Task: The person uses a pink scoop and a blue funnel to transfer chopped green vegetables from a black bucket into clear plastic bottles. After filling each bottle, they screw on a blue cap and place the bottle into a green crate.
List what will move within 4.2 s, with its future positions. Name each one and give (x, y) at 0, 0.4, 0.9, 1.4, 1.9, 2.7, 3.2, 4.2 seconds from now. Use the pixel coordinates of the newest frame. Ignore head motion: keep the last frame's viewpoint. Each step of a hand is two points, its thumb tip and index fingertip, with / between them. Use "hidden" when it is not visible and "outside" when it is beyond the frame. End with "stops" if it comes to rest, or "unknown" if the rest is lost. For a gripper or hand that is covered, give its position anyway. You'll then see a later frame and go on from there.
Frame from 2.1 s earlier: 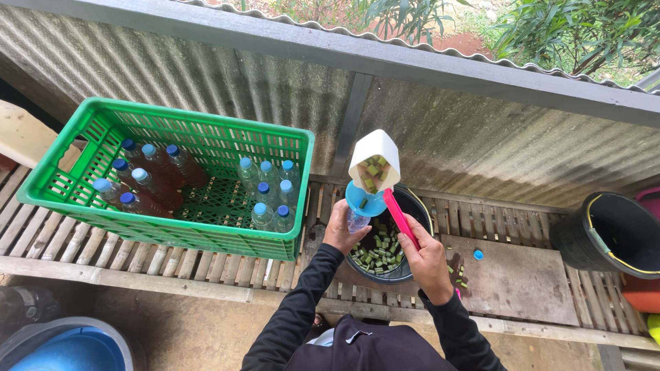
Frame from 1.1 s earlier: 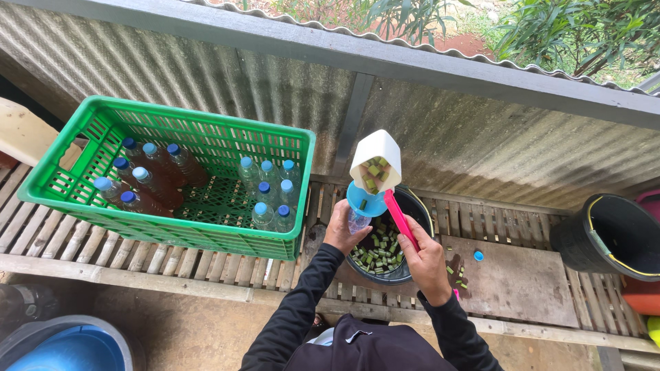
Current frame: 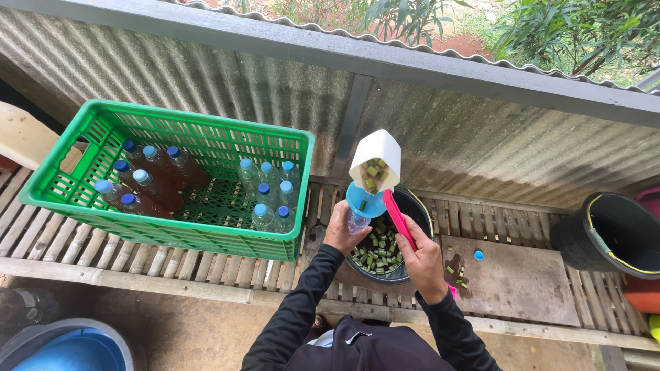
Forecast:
white scoop with pink handle: (377, 168) (377, 168) (377, 168) (377, 167) (377, 167) (377, 168) (378, 168) (372, 181)
right hand: (398, 235)/(403, 213) (397, 235)/(403, 213) (397, 235)/(403, 212) (396, 235)/(402, 213) (396, 235)/(402, 212) (397, 236)/(403, 213) (397, 236)/(404, 213) (412, 233)/(408, 215)

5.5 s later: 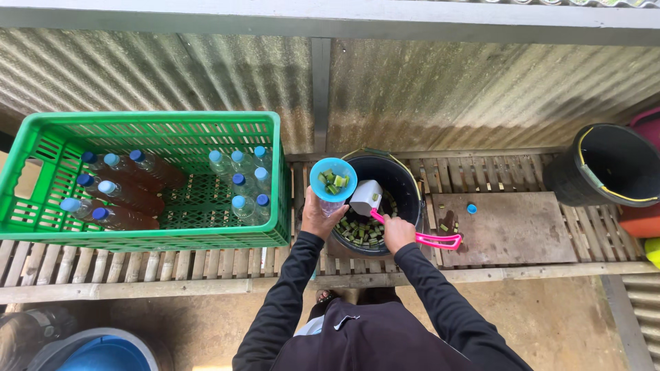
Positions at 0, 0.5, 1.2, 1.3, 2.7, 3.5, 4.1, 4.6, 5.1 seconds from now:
white scoop with pink handle: (367, 198) (356, 212) (384, 167) (387, 159) (346, 140) stops
right hand: (389, 223)/(386, 218) (378, 235)/(375, 231) (413, 220)/(409, 204) (417, 217)/(412, 200) (378, 210)/(379, 186) stops

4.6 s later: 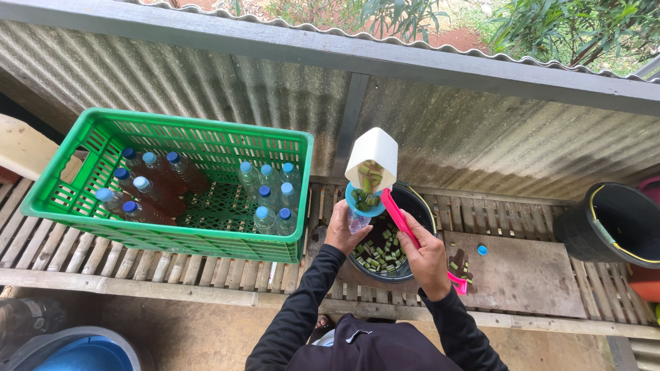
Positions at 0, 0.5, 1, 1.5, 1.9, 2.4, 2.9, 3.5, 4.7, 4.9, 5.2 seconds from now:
white scoop with pink handle: (374, 165) (376, 165) (376, 164) (375, 165) (374, 165) (374, 164) (369, 178) (396, 162) (385, 213) (382, 226) (382, 226)
right hand: (400, 232)/(404, 209) (400, 233)/(405, 209) (399, 232)/(405, 209) (398, 233)/(403, 209) (400, 231)/(404, 211) (401, 232)/(405, 211) (405, 236)/(405, 216) (410, 233)/(416, 213) (371, 223)/(370, 212) stops

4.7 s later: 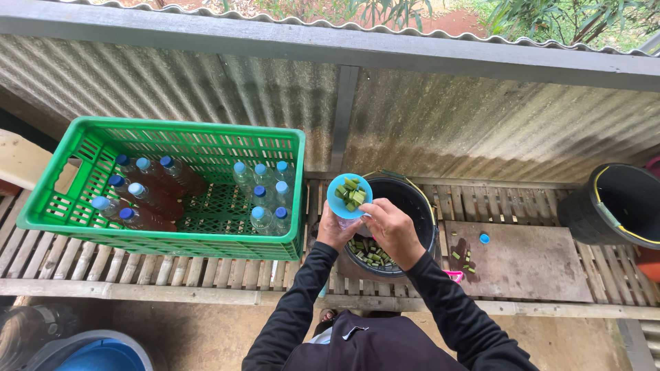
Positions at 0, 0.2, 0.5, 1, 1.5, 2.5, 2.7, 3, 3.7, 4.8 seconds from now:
white scoop with pink handle: (374, 210) (371, 224) (371, 224) (371, 224) (371, 224) (366, 217) (367, 218) (371, 216) (364, 228) (397, 199)
blue funnel: (350, 196) (352, 193) (351, 193) (391, 194) (393, 213) (341, 194) stops
right hand: (365, 219)/(363, 207) (366, 217)/(365, 208) (365, 217)/(364, 209) (409, 206)/(405, 207) (407, 214)/(399, 220) (373, 238)/(380, 228) (375, 241)/(376, 238) (371, 238)/(374, 239) (374, 252)/(375, 253) (423, 239)/(414, 227)

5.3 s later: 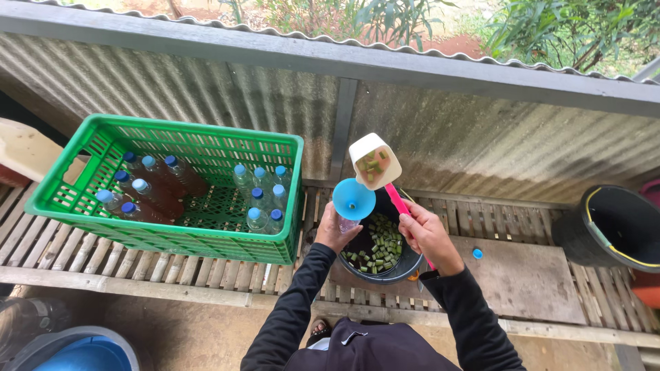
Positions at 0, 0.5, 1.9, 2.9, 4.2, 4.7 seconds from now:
right hand: (403, 216)/(395, 200) (392, 218)/(385, 202) (388, 224)/(386, 205) (386, 223)/(385, 205) stops

